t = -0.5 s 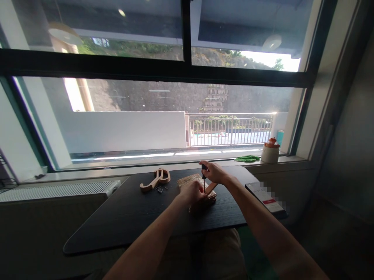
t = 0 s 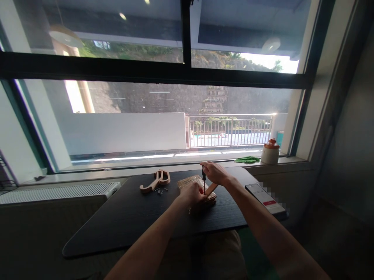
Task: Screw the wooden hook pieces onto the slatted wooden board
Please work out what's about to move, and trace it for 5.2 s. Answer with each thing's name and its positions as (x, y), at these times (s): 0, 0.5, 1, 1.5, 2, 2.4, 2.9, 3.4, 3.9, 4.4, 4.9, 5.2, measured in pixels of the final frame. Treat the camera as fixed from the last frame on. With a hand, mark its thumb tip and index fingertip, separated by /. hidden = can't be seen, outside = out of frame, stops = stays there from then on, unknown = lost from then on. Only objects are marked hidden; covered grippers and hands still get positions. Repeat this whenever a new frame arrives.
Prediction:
right hand: (203, 168)/(200, 164) (201, 167)/(203, 169) (202, 169)/(204, 171) (202, 170)/(203, 172) (197, 170)/(199, 177) (198, 169)/(201, 177) (199, 176)/(201, 179) (204, 179)/(198, 175) (201, 176)/(204, 173) stops

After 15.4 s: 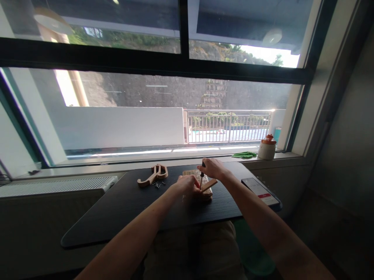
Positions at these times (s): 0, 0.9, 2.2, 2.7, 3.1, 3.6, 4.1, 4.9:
right hand: (198, 167)/(203, 166) (200, 167)/(206, 170) (202, 166)/(206, 168) (203, 167)/(205, 171) (202, 167)/(207, 172) (201, 171)/(205, 177) (201, 169)/(204, 171) (194, 170)/(199, 170)

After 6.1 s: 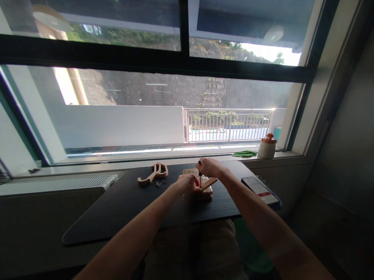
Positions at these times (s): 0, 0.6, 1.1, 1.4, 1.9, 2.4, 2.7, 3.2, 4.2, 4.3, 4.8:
right hand: (197, 165)/(201, 167) (201, 168)/(202, 170) (200, 168)/(205, 171) (200, 167)/(202, 169) (201, 174)/(202, 172) (201, 168)/(204, 170) (201, 168)/(201, 168) (201, 169)/(204, 172) (199, 169)/(204, 173) (200, 169)/(204, 171) (202, 173)/(203, 175)

